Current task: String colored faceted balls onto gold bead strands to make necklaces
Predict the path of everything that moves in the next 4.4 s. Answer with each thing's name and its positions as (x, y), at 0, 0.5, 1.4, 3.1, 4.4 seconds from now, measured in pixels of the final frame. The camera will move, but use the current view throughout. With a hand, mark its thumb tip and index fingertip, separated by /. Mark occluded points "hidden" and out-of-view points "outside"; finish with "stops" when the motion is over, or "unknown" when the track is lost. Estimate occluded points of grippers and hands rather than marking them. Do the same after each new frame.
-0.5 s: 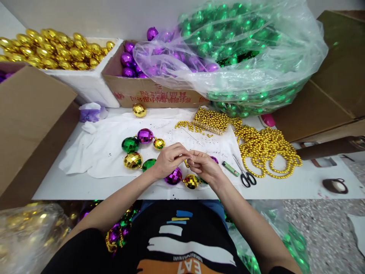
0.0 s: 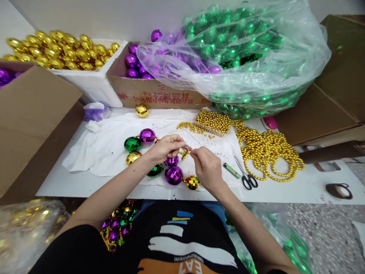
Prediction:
necklace of colored faceted balls and gold beads: (167, 161) (170, 162) (172, 158) (166, 153) (171, 160)
left hand: (188, 143)/(183, 145) (186, 150)/(184, 152) (180, 145)/(176, 150) (154, 128)/(150, 136) (171, 147)/(167, 155)
right hand: (194, 153)/(190, 157) (184, 145)/(182, 149) (206, 144)/(209, 148) (169, 124)/(167, 125) (178, 154)/(177, 156)

